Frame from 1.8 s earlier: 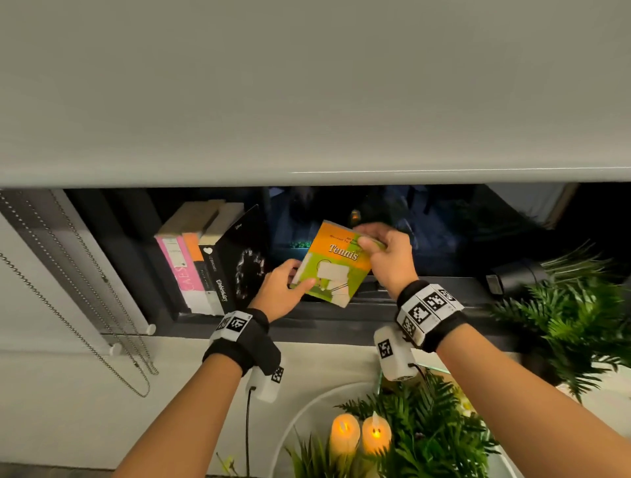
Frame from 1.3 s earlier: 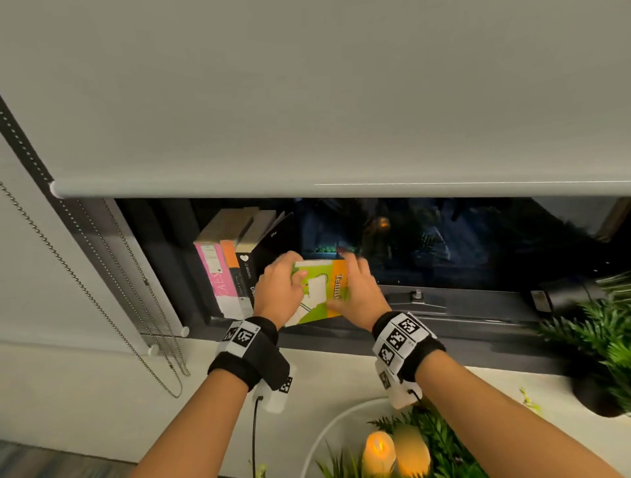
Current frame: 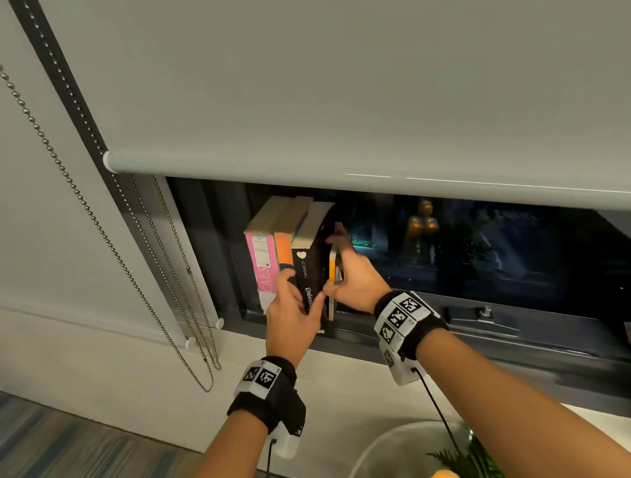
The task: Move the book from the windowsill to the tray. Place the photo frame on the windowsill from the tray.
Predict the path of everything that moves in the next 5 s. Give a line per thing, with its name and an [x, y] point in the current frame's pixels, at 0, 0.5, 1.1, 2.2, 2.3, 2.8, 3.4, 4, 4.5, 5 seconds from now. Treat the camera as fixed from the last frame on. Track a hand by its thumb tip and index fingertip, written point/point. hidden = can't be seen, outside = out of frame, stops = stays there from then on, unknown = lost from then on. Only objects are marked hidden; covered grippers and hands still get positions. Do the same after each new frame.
teal photo frame with flower picture: [579, 473] [579, 473] [579, 473] [579, 473] [579, 473] [579, 473] [529, 443] [557, 446] [600, 419] [569, 376]
left hand: [322, 295]/[294, 272] [324, 294]/[293, 290] [323, 296]/[296, 307] [322, 300]/[298, 319] [322, 306]/[303, 322] [391, 348]/[376, 360] [445, 400]/[433, 406] [447, 385]/[444, 395] [464, 381]/[466, 378] [481, 370]/[477, 362]
right hand: [324, 284]/[325, 234] [321, 297]/[331, 262] [327, 299]/[339, 261] [330, 303]/[341, 259] [338, 303]/[347, 263] [472, 347]/[470, 339] [558, 441]/[571, 439] [595, 429]/[588, 418] [619, 377]/[624, 373] [585, 320]/[566, 310]

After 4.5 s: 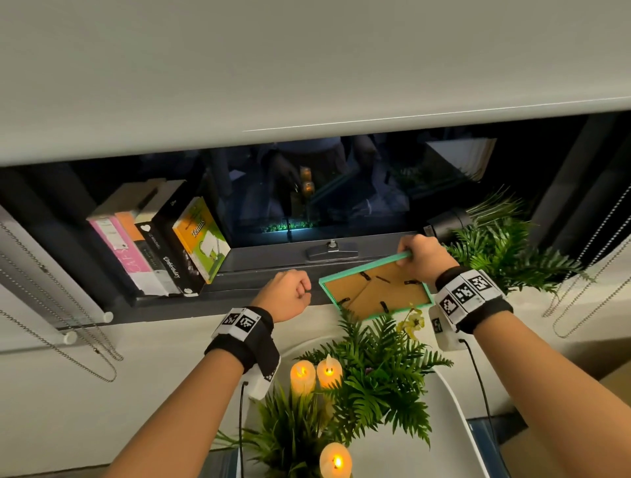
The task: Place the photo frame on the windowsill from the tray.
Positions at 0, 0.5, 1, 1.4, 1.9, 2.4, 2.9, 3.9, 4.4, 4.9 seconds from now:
teal photo frame with flower picture: [377, 288] [326, 258] [277, 223] [272, 231] [268, 238] [250, 241] [266, 232] [240, 220] [252, 225] [246, 225]
left hand: [308, 294]/[310, 293] [306, 280]/[303, 276] [277, 263]/[273, 243] [254, 266]/[230, 241] [259, 259]/[260, 237] [235, 262]/[242, 238] [237, 264]/[238, 236] [232, 277]/[226, 241] [231, 265]/[227, 240] [239, 276]/[218, 248]
right hand: [400, 261]/[402, 257] [348, 223]/[337, 220] [259, 230]/[281, 220] [296, 224]/[287, 201] [294, 231]/[290, 212] [280, 233]/[273, 216] [285, 236]/[281, 225] [256, 218]/[255, 213] [262, 233]/[267, 223] [258, 234]/[264, 220]

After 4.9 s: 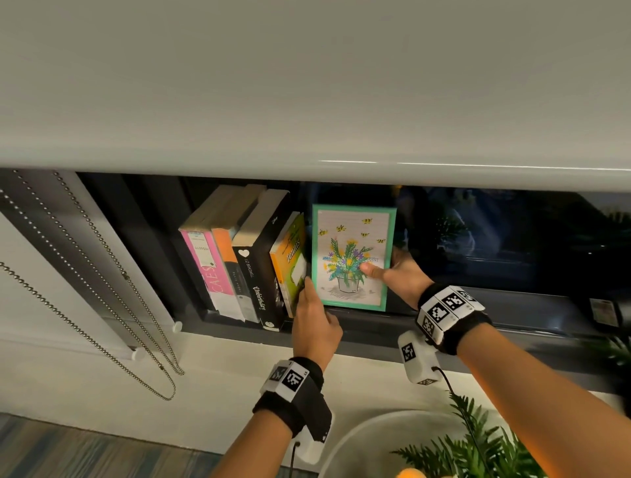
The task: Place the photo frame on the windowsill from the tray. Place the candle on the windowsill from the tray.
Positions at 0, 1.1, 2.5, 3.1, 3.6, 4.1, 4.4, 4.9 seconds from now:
LED candle with gold base: [410, 474] [410, 474] [400, 474] [391, 422] [460, 304] [425, 259] [412, 256] [403, 252]
left hand: [326, 313]/[307, 274] [334, 319]/[300, 279] outside/[415, 463] [434, 392]/[399, 374] [376, 334]/[364, 306] [364, 340]/[362, 304] [364, 333]/[364, 300] [364, 334]/[365, 305]
right hand: [358, 267]/[365, 249] [359, 287]/[358, 271] [446, 475]/[440, 458] [406, 446]/[405, 391] [438, 299]/[458, 294] [410, 259]/[428, 250] [396, 253]/[410, 239] [389, 262]/[403, 248]

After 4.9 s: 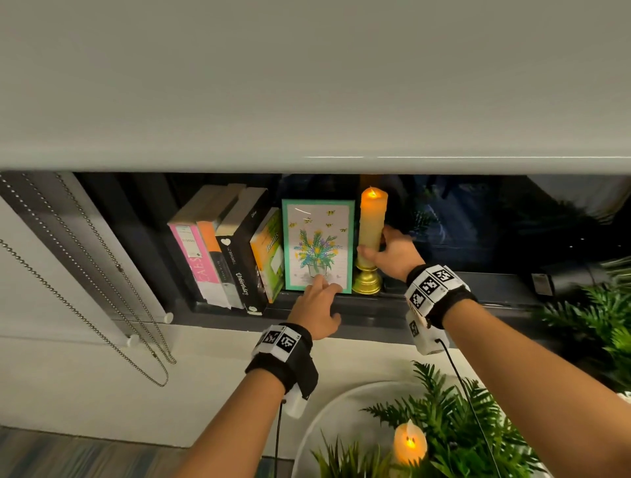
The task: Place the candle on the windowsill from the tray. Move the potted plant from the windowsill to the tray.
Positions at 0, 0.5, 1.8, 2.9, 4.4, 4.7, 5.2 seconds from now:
LED candle with gold base: [409, 449] [409, 449] [399, 415] [512, 256] [546, 253] stops
spiky grass plant in black pot: [582, 279] [582, 279] [582, 279] [582, 279] [583, 268] [584, 260] [596, 240]
left hand: [338, 314]/[340, 288] [345, 323]/[343, 300] [411, 424]/[405, 395] [384, 327]/[381, 296] [446, 311]/[451, 301] [455, 310]/[461, 302] [476, 307]/[481, 301]
right hand: [358, 248]/[371, 236] [380, 282]/[393, 257] [387, 393]/[403, 369] [478, 273]/[498, 258] [539, 286]/[582, 252] [542, 283]/[574, 242] [557, 277]/[584, 217]

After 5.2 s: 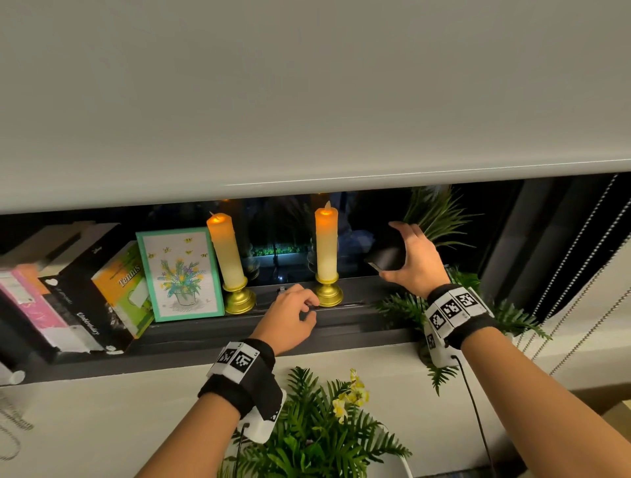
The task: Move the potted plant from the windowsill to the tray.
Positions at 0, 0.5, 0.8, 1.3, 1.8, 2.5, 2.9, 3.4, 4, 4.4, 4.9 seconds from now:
spiky grass plant in black pot: [409, 239] [387, 260] [325, 326] [188, 394] [191, 362] [205, 342] [200, 347] [182, 356] [159, 366] [185, 345] [185, 341]
fern plant in black pot: [473, 310] [473, 310] [473, 310] [473, 310] [447, 317] [424, 252] [394, 246] [407, 245] [437, 235] stops
left hand: [316, 310]/[321, 304] [343, 293]/[339, 276] [334, 375]/[316, 306] [233, 440]/[187, 372] [231, 407]/[189, 351] [239, 395]/[204, 347] [237, 402]/[197, 348] [222, 409]/[178, 348] [206, 420]/[160, 364] [226, 399]/[184, 350] [224, 394]/[188, 342]
right hand: [379, 274]/[391, 223] [363, 324]/[368, 252] [320, 420]/[309, 329] [421, 377]/[420, 373] [426, 367]/[446, 359] [401, 288]/[419, 275] [362, 277]/[412, 266] [373, 277]/[419, 265] [405, 277]/[449, 259] [414, 287]/[469, 270] [363, 277]/[393, 266]

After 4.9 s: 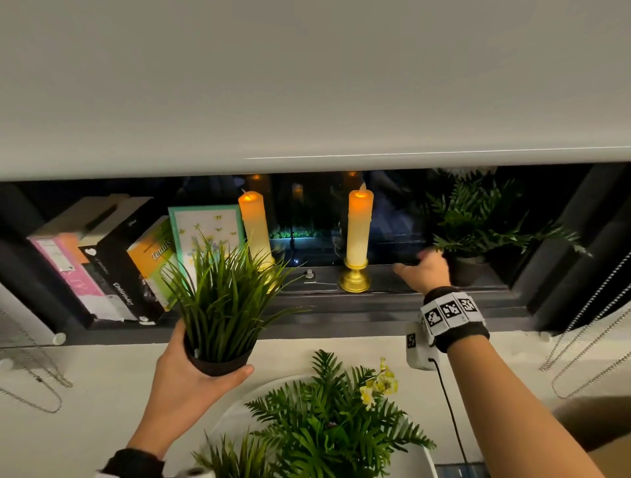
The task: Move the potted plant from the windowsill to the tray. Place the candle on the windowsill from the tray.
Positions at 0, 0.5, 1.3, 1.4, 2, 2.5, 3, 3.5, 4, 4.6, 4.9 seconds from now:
spiky grass plant in black pot: [220, 317] [229, 296] [260, 266] [258, 273] [181, 296] [169, 326] [182, 323] [180, 331] stops
left hand: [255, 372]/[221, 318] [256, 353]/[222, 298] [282, 324]/[232, 263] [283, 327]/[240, 268] [197, 348]/[168, 307] [182, 371]/[162, 332] [196, 363]/[181, 336] [184, 373]/[172, 349] [160, 381]/[154, 383] outside outside
right hand: [394, 265]/[426, 255] [351, 253]/[367, 245] [291, 305]/[283, 270] [261, 317]/[248, 269] [145, 349]/[177, 273] [186, 352]/[193, 323] [187, 346]/[191, 328] [199, 336]/[202, 314] [210, 356]/[212, 342] [246, 471]/[255, 470] outside

